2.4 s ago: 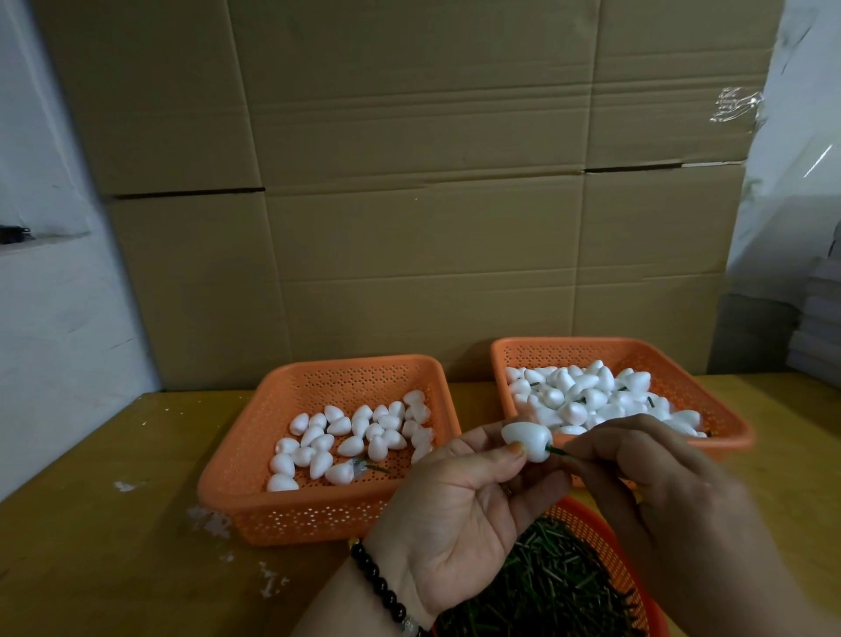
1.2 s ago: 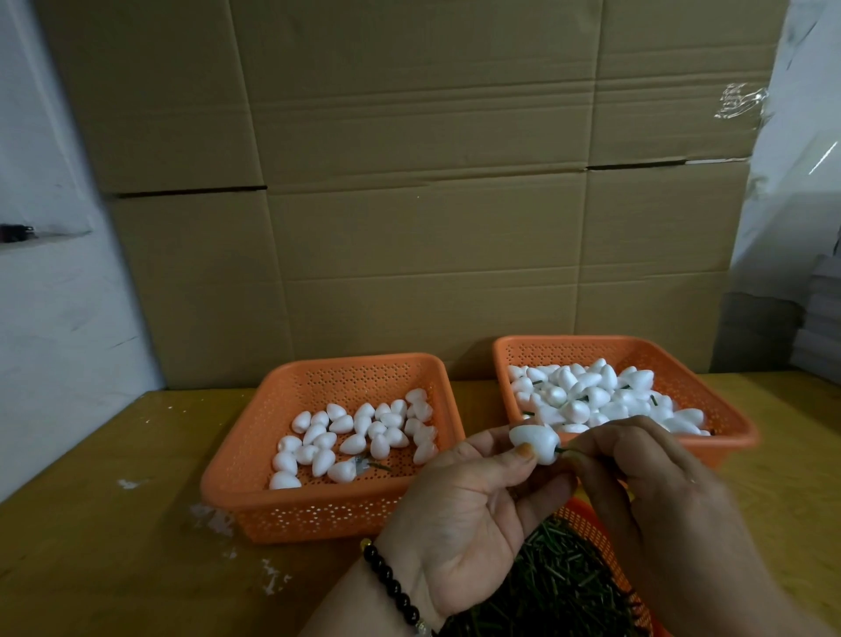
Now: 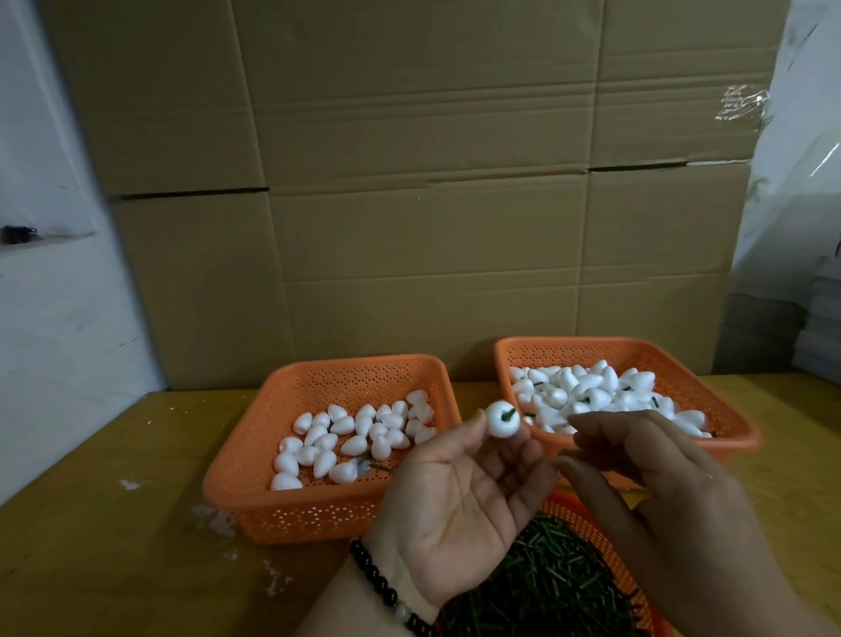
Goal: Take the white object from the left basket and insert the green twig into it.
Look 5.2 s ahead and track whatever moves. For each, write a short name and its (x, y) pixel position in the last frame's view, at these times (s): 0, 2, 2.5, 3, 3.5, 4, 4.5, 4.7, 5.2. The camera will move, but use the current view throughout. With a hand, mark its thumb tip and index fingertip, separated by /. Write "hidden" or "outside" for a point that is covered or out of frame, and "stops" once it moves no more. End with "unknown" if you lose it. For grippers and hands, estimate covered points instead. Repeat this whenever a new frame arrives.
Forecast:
white foam teardrop: (502, 419) (530, 460) (605, 425) (647, 408) hidden hidden hidden hidden hidden
green twig: (509, 414) (561, 451) hidden hidden hidden hidden hidden hidden hidden
left hand: (499, 424)/(535, 429) (562, 503)/(527, 447) (551, 463)/(523, 453) (543, 468)/(532, 457) (518, 464)/(519, 450) (437, 447)/(435, 429) (424, 452)/(425, 400) (429, 441)/(421, 424) unknown

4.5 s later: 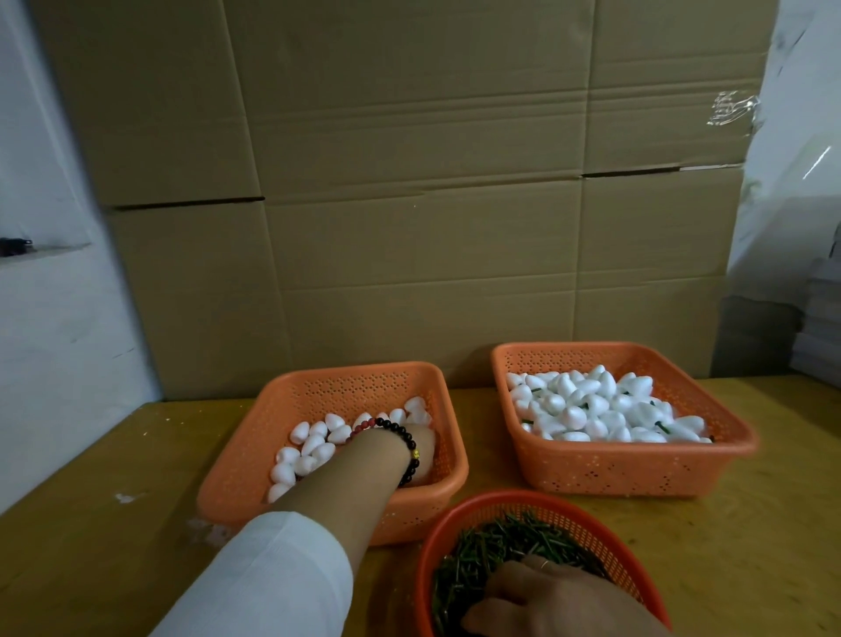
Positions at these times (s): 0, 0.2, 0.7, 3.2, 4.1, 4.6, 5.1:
white foam teardrop: hidden hidden hidden (504, 463) (505, 443) hidden hidden
left hand: (421, 460)/(423, 408) (427, 449)/(419, 431) unknown

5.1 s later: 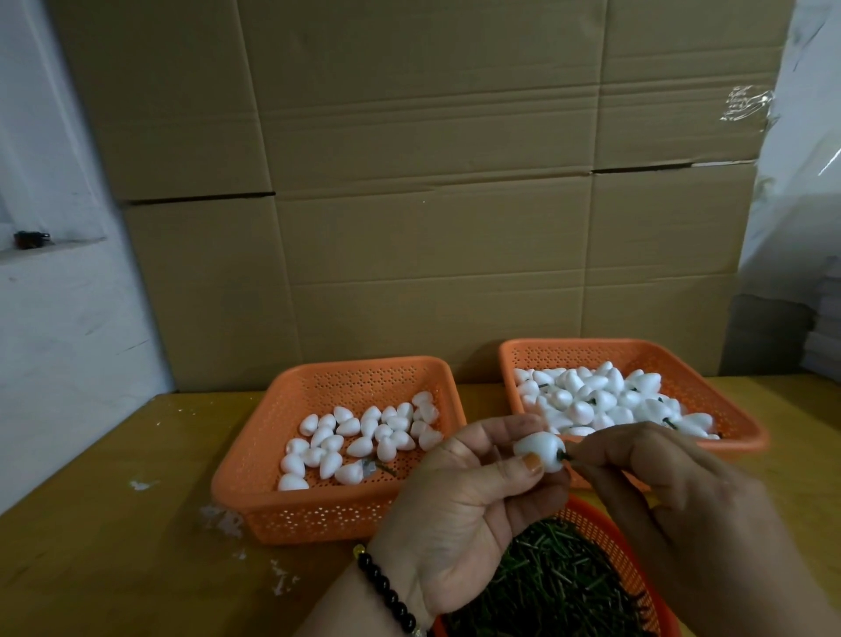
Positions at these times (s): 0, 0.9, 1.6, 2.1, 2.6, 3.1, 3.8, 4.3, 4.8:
white foam teardrop: hidden (542, 455) (537, 451) (534, 450) (528, 433) (546, 446) (565, 448) (685, 406) (697, 412)
green twig: hidden (568, 459) (565, 455) (563, 455) (547, 423) (531, 418) (533, 425) hidden hidden

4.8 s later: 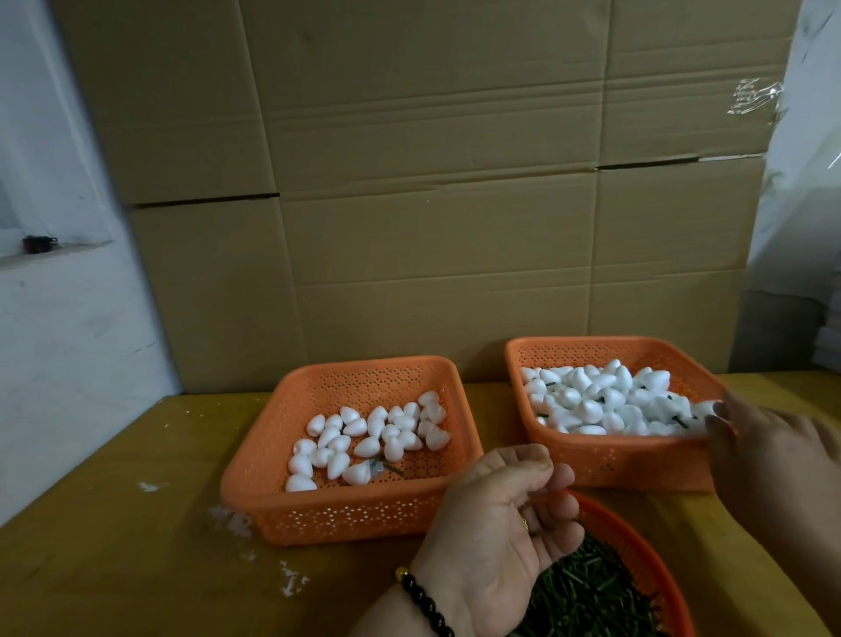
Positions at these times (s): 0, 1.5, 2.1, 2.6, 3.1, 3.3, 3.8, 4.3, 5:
white foam teardrop: (357, 473) hidden hidden hidden hidden hidden hidden hidden (476, 411)

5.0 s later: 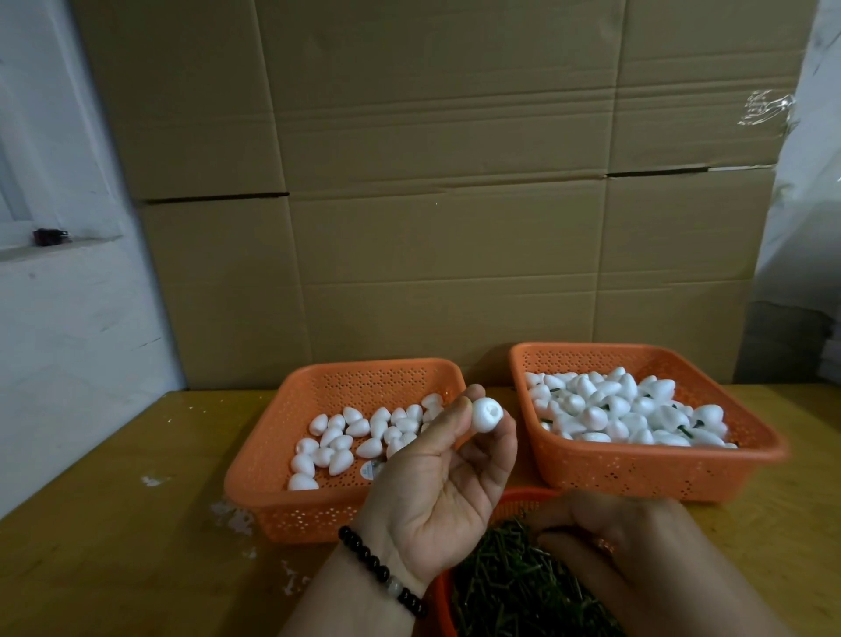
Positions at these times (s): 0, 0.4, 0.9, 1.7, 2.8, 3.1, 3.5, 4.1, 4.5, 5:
white foam teardrop: (485, 415) (525, 441) (536, 449) (545, 457) (549, 461) (535, 451) (522, 435) (530, 444) (541, 452) (545, 448)
green twig: hidden (568, 443) (575, 450) (575, 462) (577, 463) (564, 459) (547, 456) (522, 452) (506, 450) (536, 427)
left hand: (485, 407)/(499, 394) (534, 455)/(546, 425) (549, 474)/(563, 439) (563, 488)/(580, 450) (568, 494)/(579, 451) (554, 482)/(549, 437) (541, 464)/(543, 412) (556, 470)/(538, 431) (558, 466)/(556, 421) (568, 469)/(539, 405)
right hand: (538, 555)/(520, 525) (593, 486)/(579, 454) (593, 472)/(591, 457) (574, 467)/(581, 464) (582, 483)/(573, 469) (571, 491)/(576, 462) (566, 494)/(572, 459) (573, 497)/(567, 455) (568, 491)/(567, 456) (578, 489)/(562, 453)

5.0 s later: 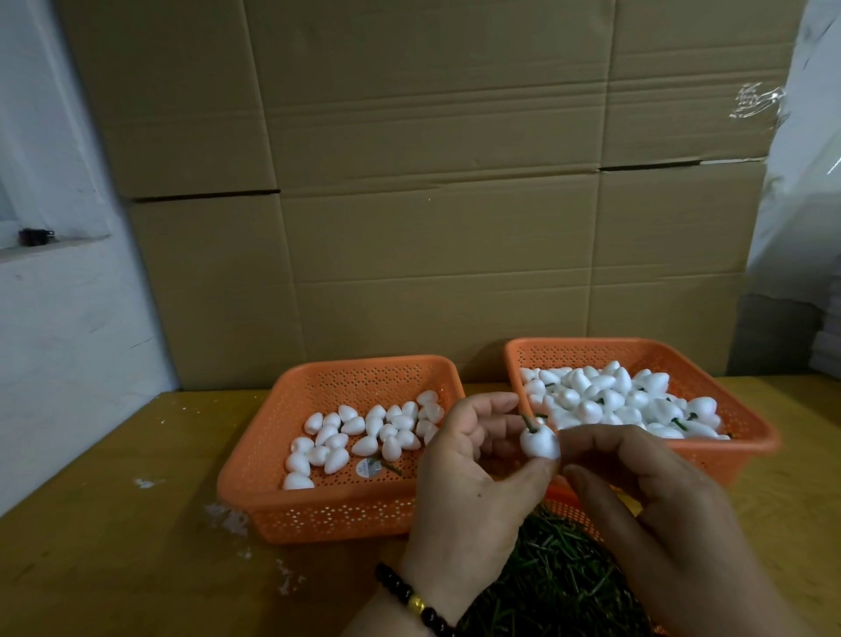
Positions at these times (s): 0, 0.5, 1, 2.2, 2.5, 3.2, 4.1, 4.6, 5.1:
white foam teardrop: (539, 443) (576, 456) (730, 409) hidden hidden hidden hidden hidden hidden
white foam teardrop: (297, 482) (297, 482) (297, 482) hidden hidden hidden (398, 423) (497, 434) (480, 410)
left hand: (562, 463)/(533, 400) (581, 487)/(538, 436) (545, 467)/(527, 441) (373, 419)/(384, 401) (317, 468)/(334, 425) (327, 454)/(327, 432) (406, 432)/(421, 411) (498, 444)/(511, 409) (482, 417)/(487, 393)
right hand: (572, 482)/(556, 447) (559, 469)/(565, 443) (712, 428)/(723, 401) (510, 604)/(469, 528) (511, 620)/(471, 558) (498, 609)/(473, 557) (494, 594)/(485, 560) stops

